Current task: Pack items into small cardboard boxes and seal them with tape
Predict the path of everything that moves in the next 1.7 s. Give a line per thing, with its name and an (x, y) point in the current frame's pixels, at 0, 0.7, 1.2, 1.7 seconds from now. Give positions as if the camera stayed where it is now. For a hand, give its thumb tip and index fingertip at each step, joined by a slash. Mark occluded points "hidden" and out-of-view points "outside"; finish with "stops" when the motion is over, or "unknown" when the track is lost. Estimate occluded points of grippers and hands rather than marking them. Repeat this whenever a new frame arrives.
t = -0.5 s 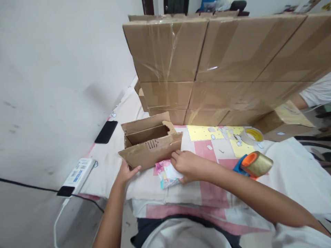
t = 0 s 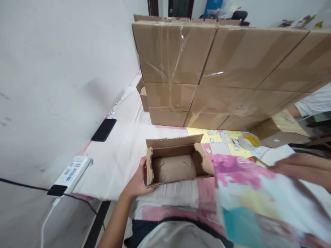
small cardboard box: (176, 163) (169, 175) (177, 170) (180, 168)
pink and blue spouted pouch: (170, 172) (178, 162) (169, 156) (174, 169)
left hand: (156, 186)/(148, 154) (160, 189)/(154, 156) stops

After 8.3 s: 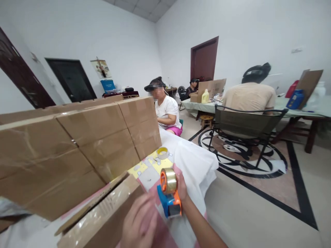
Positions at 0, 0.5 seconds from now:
blue and orange tape dispenser: (169, 192) (171, 204)
left hand: (159, 205)/(158, 188) (168, 195)/(153, 173)
right hand: (180, 170)/(164, 175) (181, 174)/(159, 187)

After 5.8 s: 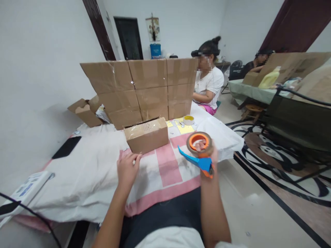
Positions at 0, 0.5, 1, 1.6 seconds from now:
blue and orange tape dispenser: (199, 153) (187, 134) (183, 135) (183, 135)
strip of clear tape: hidden (138, 156) (145, 153) (140, 120)
left hand: (144, 157)/(145, 161) (138, 152)/(139, 151) (144, 156)/(146, 154) (144, 140)/(137, 122)
right hand: (213, 136)/(201, 145) (194, 120)/(186, 126) (146, 153)/(146, 152) (143, 119)/(146, 121)

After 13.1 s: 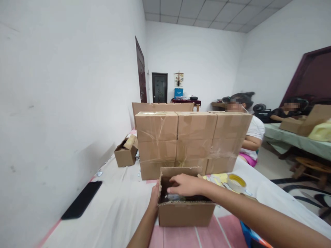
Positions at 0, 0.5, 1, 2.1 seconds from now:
small cardboard box: (185, 203) (185, 203) (185, 198) (188, 196)
right hand: (169, 192)/(171, 190) (156, 184)/(160, 185) (202, 174)/(199, 171) (202, 193)/(203, 177)

